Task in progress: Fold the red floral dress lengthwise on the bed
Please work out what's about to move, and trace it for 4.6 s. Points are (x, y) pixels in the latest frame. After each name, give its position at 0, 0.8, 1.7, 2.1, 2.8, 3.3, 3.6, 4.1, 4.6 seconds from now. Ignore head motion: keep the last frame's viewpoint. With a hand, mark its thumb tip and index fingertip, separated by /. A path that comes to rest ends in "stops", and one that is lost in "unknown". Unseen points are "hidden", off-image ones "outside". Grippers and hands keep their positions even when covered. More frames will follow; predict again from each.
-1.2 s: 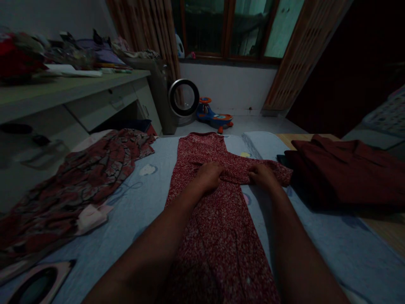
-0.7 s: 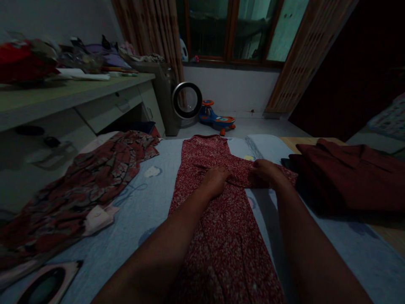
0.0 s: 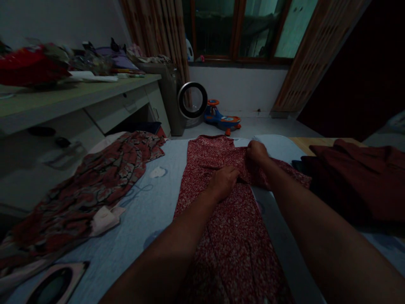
left hand: (236, 178)/(239, 178) (200, 166)/(204, 167) (211, 171)/(203, 160) (203, 161)/(202, 158) (213, 173)/(204, 159) (213, 172)/(206, 159) (201, 164)/(202, 156) (204, 164)/(200, 157) (206, 165)/(200, 157)
right hand: (250, 150)/(248, 149) (236, 153)/(235, 152) (242, 170)/(241, 169) (239, 172)/(237, 171) (234, 176)/(233, 176) (239, 171)/(239, 174) (241, 170)/(240, 170) (251, 167)/(249, 166) (277, 175)/(282, 174)

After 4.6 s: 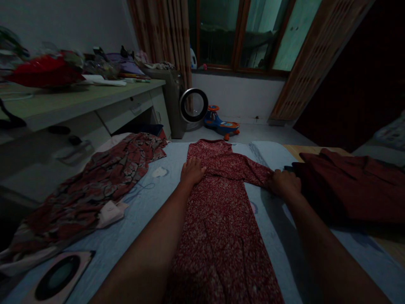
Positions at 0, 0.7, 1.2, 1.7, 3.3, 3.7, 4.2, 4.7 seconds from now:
red floral dress: (218, 216) (216, 215) (213, 215) (212, 214) (210, 209) stops
left hand: (205, 167)/(200, 160) (203, 157)/(207, 156) (208, 153)/(206, 152) (197, 159)/(195, 150) unknown
right hand: (270, 179)/(275, 178) (261, 189)/(257, 175) (223, 255)/(201, 244) (224, 199)/(221, 200) (226, 179)/(227, 182) (227, 178)/(228, 178) (221, 184)/(217, 181) (224, 185)/(218, 180)

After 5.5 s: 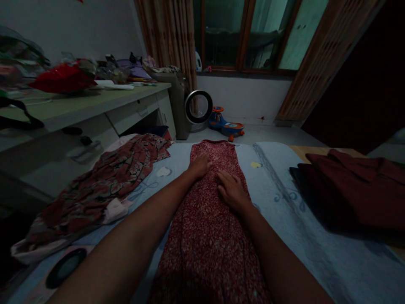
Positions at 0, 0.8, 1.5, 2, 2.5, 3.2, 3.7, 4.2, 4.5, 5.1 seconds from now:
right hand: (221, 186)/(216, 174) (226, 186)/(223, 186) (221, 188)/(216, 178) stops

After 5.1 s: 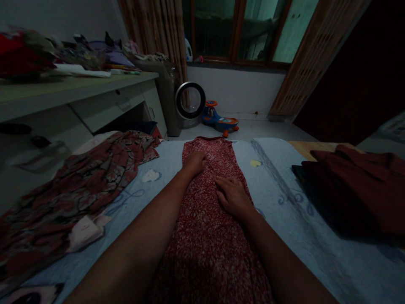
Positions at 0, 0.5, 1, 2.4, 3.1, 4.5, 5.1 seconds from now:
red floral dress: (207, 213) (207, 213) (207, 212) (209, 214) (208, 218) (215, 221) (215, 219)
left hand: (205, 161)/(206, 160) (204, 161)/(204, 154) (208, 164)/(207, 163) (216, 168)/(208, 156) (214, 164)/(208, 153) (226, 239)/(227, 215) (232, 260)/(237, 237)
right hand: (218, 192)/(213, 181) (218, 192)/(213, 181) (219, 192)/(213, 181) (225, 190)/(218, 184) (235, 189)/(226, 187) (233, 186)/(228, 183) (227, 202)/(230, 195)

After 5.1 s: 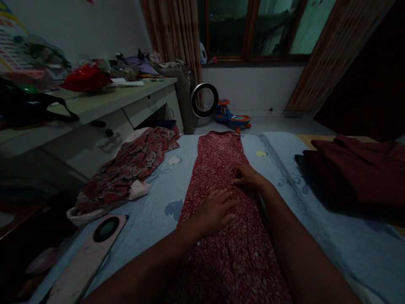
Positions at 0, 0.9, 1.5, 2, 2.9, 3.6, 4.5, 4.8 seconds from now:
red floral dress: (223, 193) (224, 192) (222, 190) (222, 193) (220, 201) stops
left hand: (234, 217)/(239, 203) (233, 217)/(238, 210) (232, 213)/(238, 206) (215, 247)/(216, 238) (203, 261)/(206, 227) (201, 257)/(208, 252) (191, 259)/(202, 257) (192, 260)/(201, 258)
right hand: (233, 182)/(236, 177) (234, 185)/(238, 173) (237, 169)/(238, 169) (238, 176)/(236, 173) (220, 240)/(211, 241) (230, 251)/(224, 255) (226, 266)/(221, 264) (228, 267)/(216, 262)

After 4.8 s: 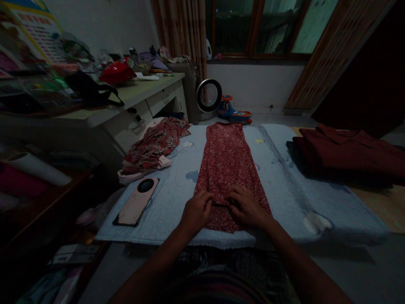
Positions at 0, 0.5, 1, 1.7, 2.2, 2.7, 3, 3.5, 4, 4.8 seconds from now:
left hand: (209, 200)/(216, 200) (208, 207)/(222, 194) (214, 204)/(222, 197) (226, 218)/(230, 205) (223, 200)/(225, 194) (219, 177)/(222, 172) (219, 181)/(221, 172) (203, 149)/(204, 148) (207, 140)/(205, 142) (204, 140)/(204, 142)
right hand: (233, 206)/(225, 202) (235, 201)/(226, 197) (233, 202)/(227, 203) (239, 196)/(231, 197) (227, 184)/(220, 175) (219, 161)/(216, 161) (218, 155)/(216, 152) (220, 150)/(218, 149) (219, 151)/(217, 147) (217, 151)/(216, 145)

